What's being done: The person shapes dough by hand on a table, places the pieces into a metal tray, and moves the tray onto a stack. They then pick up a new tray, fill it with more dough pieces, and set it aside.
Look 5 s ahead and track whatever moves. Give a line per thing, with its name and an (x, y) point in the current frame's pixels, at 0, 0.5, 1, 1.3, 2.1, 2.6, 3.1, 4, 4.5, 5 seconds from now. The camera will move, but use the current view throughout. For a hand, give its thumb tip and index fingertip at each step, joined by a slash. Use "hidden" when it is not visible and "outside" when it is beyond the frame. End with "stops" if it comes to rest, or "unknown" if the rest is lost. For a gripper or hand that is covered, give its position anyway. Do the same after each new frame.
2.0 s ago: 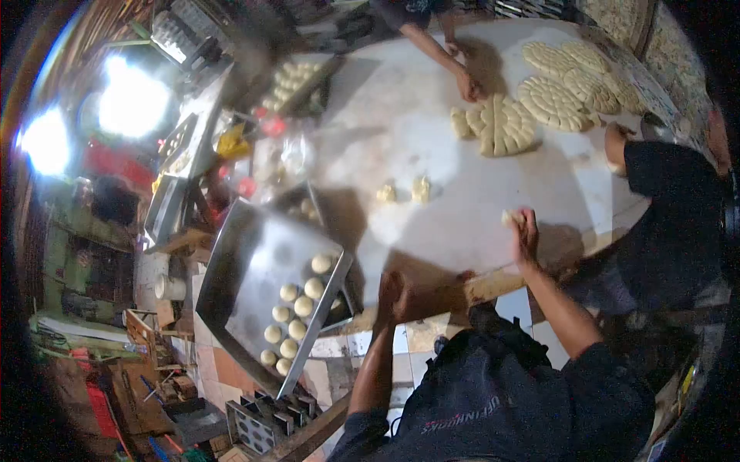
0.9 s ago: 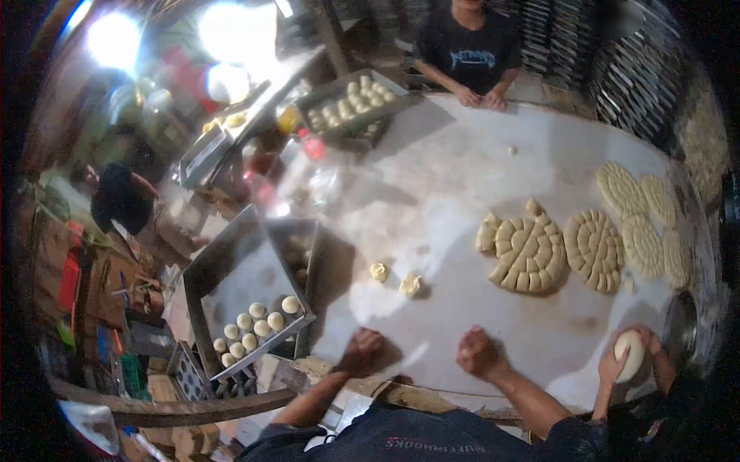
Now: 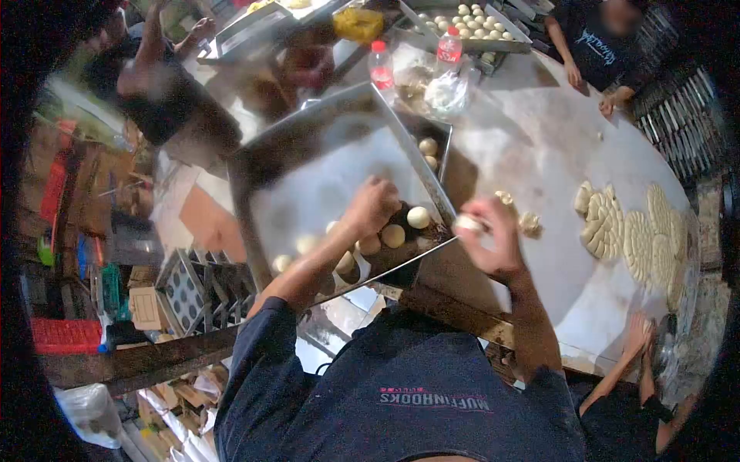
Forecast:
small ragged dough lump: (528, 222) (528, 222) (528, 222) (528, 222) (528, 222) (528, 222) (528, 222) (567, 274) (555, 243) (542, 214)
small dough ball: (468, 224) (409, 195) stops
small dough ball: hidden hidden hidden hidden (491, 278) (488, 238) (468, 237) hidden hidden hidden
small dough ball: hidden hidden hidden hidden (500, 292) (572, 300) (564, 287) (569, 279) (566, 279) (556, 302)
left hand: (395, 208)/(393, 184) (439, 247)/(441, 213) (572, 204)/(568, 194) (592, 203)/(582, 194) (499, 279)/(496, 272) (508, 245)/(504, 229) (473, 229)/(473, 218) (582, 276)/(576, 271) (575, 275)/(573, 268) (558, 295)/(546, 269)
right hand: (466, 224)/(469, 207) (537, 233)/(541, 235) (572, 308)/(573, 312) (584, 302)/(584, 305) (515, 290)/(524, 295) (574, 289)/(580, 291) (572, 275)/(576, 274) (581, 268)/(577, 273) (574, 274)/(571, 278) (557, 294)/(561, 296)

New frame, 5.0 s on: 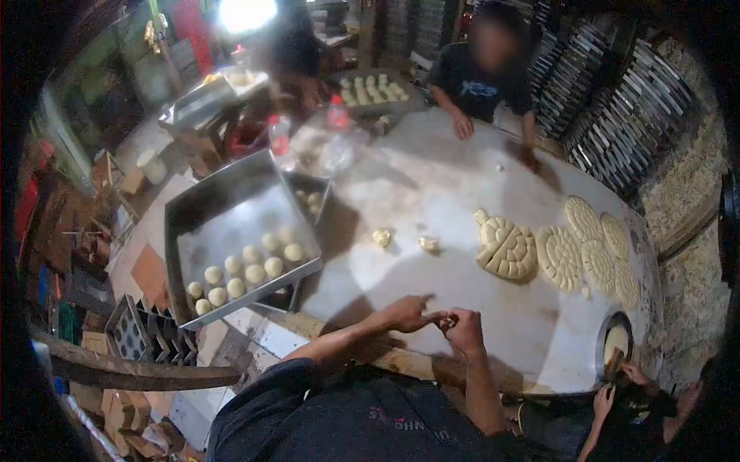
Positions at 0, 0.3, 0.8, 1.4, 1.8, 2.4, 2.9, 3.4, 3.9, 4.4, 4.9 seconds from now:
small dough ball: hidden hidden (382, 325) (388, 272) (365, 264) (379, 264) (263, 221) (285, 218) stops
small dough ball: (453, 322) (398, 325) (426, 314) (436, 302) (453, 289) (448, 276) (370, 257) (265, 222) stops
small dough ball: hidden hidden hidden hidden hidden hidden hidden hidden hidden (477, 262) (389, 308)
small dough ball: hidden hidden hidden hidden hidden hidden hidden hidden hidden (487, 271) (405, 311)
left hand: (441, 309)/(429, 289) (363, 312)/(367, 307) (375, 326)/(376, 324) (406, 271)/(401, 263) (380, 258)/(379, 254) (394, 262)/(394, 254) (266, 233)/(269, 214) (254, 236)/(250, 205) (461, 303)/(463, 292) (487, 262)/(483, 260) (392, 304)/(395, 297)
right hand: (442, 310)/(450, 313) (382, 314)/(381, 313) (412, 296)/(416, 302) (430, 287)/(439, 286) (450, 274)/(454, 270) (443, 265)/(445, 264) (358, 246)/(358, 237) (358, 231)/(362, 226) (503, 333)/(505, 335) (513, 321)/(514, 324) (404, 312)/(406, 309)

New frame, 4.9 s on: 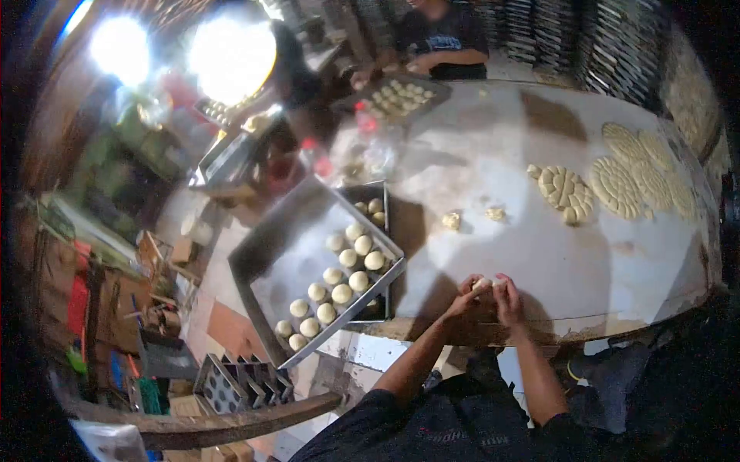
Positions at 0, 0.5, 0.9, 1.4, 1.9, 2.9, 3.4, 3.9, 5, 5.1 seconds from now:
small dough ball: (479, 286) (440, 329) (485, 270) (479, 262) (466, 258) (322, 261) stops
small dough ball: (496, 284) (561, 296) (536, 275) (529, 267) (531, 246) (304, 274) stops
small dough ball: hidden hidden hidden hidden hidden hidden hidden (539, 201) (432, 294) (447, 263)
left hand: (481, 282)/(482, 273) (449, 314)/(450, 303) (502, 265)/(491, 256) (482, 258)/(482, 252) (477, 254)/(477, 243) (343, 285)/(328, 255) (537, 200)/(528, 197) (541, 200)/(523, 189) (449, 295)/(445, 284) (466, 269)/(456, 255)
right hand: (494, 285)/(495, 283) (560, 283)/(561, 281) (535, 264)/(542, 263) (529, 251)/(531, 249) (528, 238)/(530, 236) (435, 246)/(437, 243) (577, 277)/(580, 278) (584, 257)/(587, 258) (556, 283)/(561, 282) (555, 281)/(562, 276)

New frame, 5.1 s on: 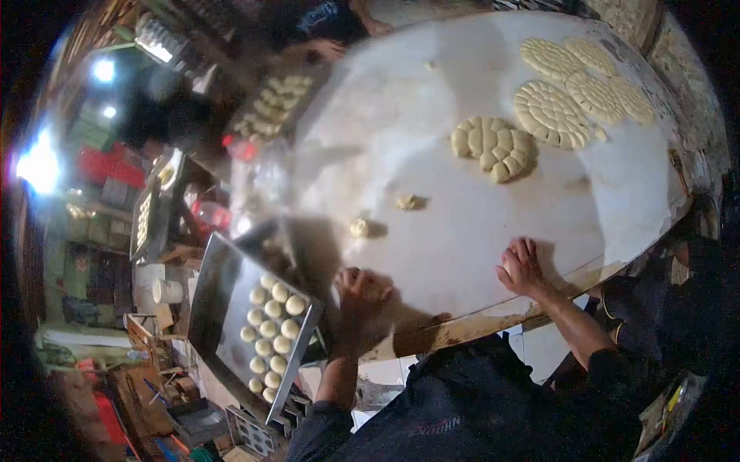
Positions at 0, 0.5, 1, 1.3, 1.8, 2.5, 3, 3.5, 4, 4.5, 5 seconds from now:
metal tray partly filled with dough balls: (254, 323) (254, 323) (254, 323) (254, 323) (254, 323) (254, 323) (254, 323) (254, 323) (254, 323) (254, 323) (222, 352)
metal tray full of dough balls: (273, 256) (273, 256) (273, 256) (273, 256) (273, 256) (273, 256) (273, 256) (273, 256) (273, 256) (273, 256) (265, 270)
small dough ball: (361, 289) (369, 297) (364, 296) (405, 269) (236, 371) (268, 379) stops
small dough ball: (516, 263) (496, 252) (488, 233) (458, 237) (297, 336) (264, 360) stops
small dough ball: hidden hidden hidden hidden hidden hidden (447, 127) (418, 196) (412, 277) (408, 292) (408, 292)
small dough ball: hidden hidden hidden hidden hidden hidden (456, 135) (430, 206) (427, 269) (422, 283) (422, 283)
left hand: (389, 281)/(372, 271) (392, 289)/(391, 282) (388, 280)/(388, 281) (406, 266)/(402, 254) (241, 371)/(236, 359) (302, 378)/(283, 350) (452, 124)/(440, 122) (424, 184)/(418, 186) (339, 330)/(321, 316) (244, 384)/(244, 380) (251, 442)/(256, 443)
right hand: (498, 259)/(505, 250) (488, 248)/(491, 241) (477, 227)/(478, 224) (439, 238)/(439, 234) (267, 352)/(264, 341) (403, 256)/(409, 256) (521, 236)/(526, 237) (523, 231)/(528, 235) (416, 270)/(432, 258) (314, 326)/(319, 304) (319, 307)/(319, 298)

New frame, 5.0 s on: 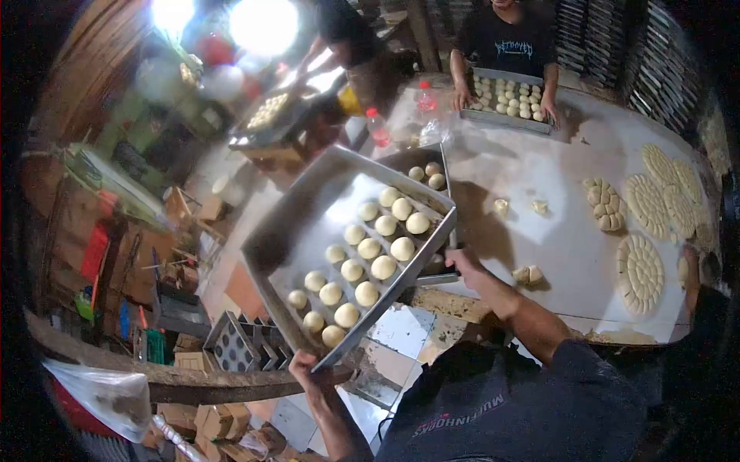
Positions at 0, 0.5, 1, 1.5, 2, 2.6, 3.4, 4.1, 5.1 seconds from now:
metal tray partly filled with dough balls: (347, 248) (316, 278) (372, 259) (369, 251) (372, 251) (374, 250) (375, 251) (372, 243) (367, 238)
metal tray full of dough balls: (414, 208) (505, 184) (521, 86) (506, 105) (506, 105) (506, 105) hidden hidden hidden
small dough ball: (534, 274) (534, 274) (534, 274) (534, 274) (534, 274) (534, 274) (534, 274) (534, 274) (552, 288)
left hand: (304, 352)/(308, 356) (313, 387)/(322, 385) (374, 345)/(374, 347) (390, 322)/(394, 321) (390, 317)/(391, 317) (381, 317)/(387, 321) (395, 320)/(364, 300) (404, 319)/(388, 302) (522, 278)/(516, 282)
right hand: (450, 260)/(450, 255) (582, 240)/(580, 250) (586, 129)/(580, 131) (463, 291)/(463, 293) (493, 419)/(489, 421) (575, 372)/(555, 378) (510, 414)/(496, 416) (475, 423)/(470, 423) (553, 282)/(556, 282)

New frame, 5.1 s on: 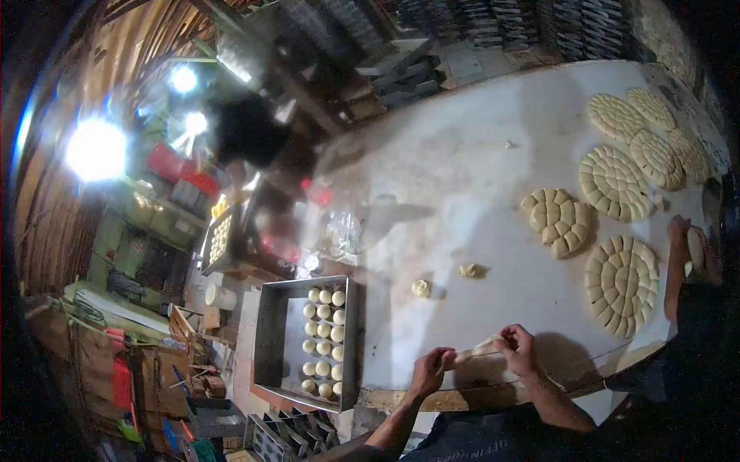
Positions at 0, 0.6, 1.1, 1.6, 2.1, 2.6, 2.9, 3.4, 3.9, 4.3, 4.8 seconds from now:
small dough ball: (458, 357) (411, 334) (407, 330) (396, 325) (350, 383) (285, 383) (287, 383) (290, 383) stops
small dough ball: (497, 343) (517, 318) (503, 302) (502, 292) (492, 336) (294, 363) stops
small dough ball: hidden hidden hidden hidden hidden hidden hidden (534, 210) (497, 261) (427, 353) (400, 361)
small dough ball: hidden hidden hidden hidden hidden hidden hidden (544, 213) (509, 260) (465, 355) (512, 333)
left hand: (451, 349)/(451, 350) (435, 333)/(420, 320) (424, 327)/(423, 321) (406, 318)/(405, 314) (349, 387)/(350, 370) (298, 383)/(283, 366) (323, 348)/(308, 328) (546, 204)/(534, 211) (508, 249)/(484, 247) (427, 347)/(432, 344) (411, 359)/(404, 351)
right hand: (495, 338)/(502, 333) (501, 324)/(507, 314) (491, 305)/(495, 300) (488, 287)/(490, 283) (475, 329)/(479, 331) (300, 372)/(296, 366) (463, 329)/(466, 328) (557, 321)/(561, 322) (555, 302)/(561, 302) (469, 342)/(471, 346) (507, 327)/(516, 324)

